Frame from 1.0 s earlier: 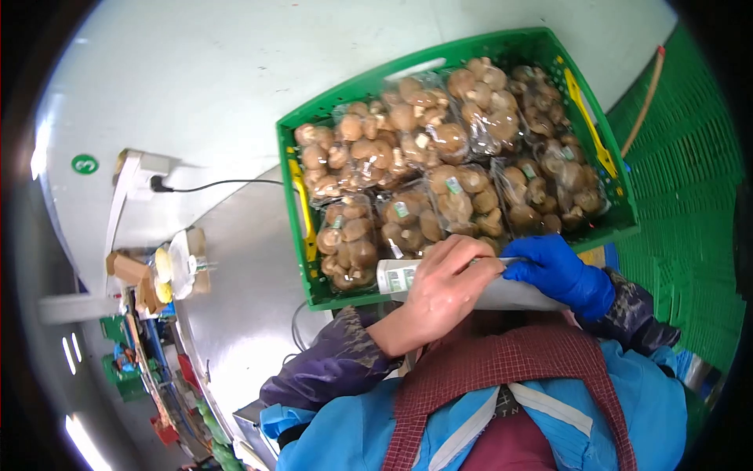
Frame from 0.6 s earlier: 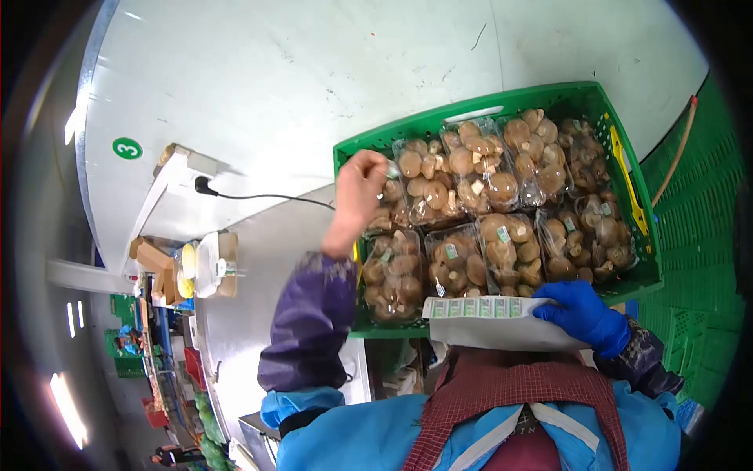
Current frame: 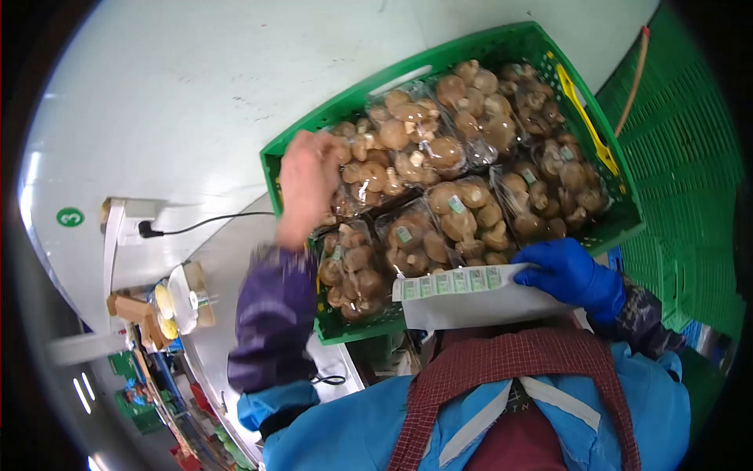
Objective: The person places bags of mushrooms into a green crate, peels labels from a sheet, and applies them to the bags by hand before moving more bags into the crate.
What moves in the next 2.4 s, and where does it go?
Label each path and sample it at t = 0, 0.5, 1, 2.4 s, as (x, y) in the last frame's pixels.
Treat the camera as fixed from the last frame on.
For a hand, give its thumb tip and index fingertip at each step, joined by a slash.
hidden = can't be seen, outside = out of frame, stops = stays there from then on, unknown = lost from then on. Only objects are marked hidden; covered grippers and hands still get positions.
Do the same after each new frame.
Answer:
white label backing sheet: (476, 299) (512, 301) (520, 295) (521, 289)
small green and white label: (493, 278) (509, 275) hidden (419, 99)
left hand: (342, 159)/(336, 149) (492, 281)/(499, 265) (500, 274)/(518, 266) (483, 281)/(488, 255)
right hand: (517, 280)/(518, 264) (526, 276)/(524, 266) (531, 264)/(531, 257) (545, 266)/(545, 253)

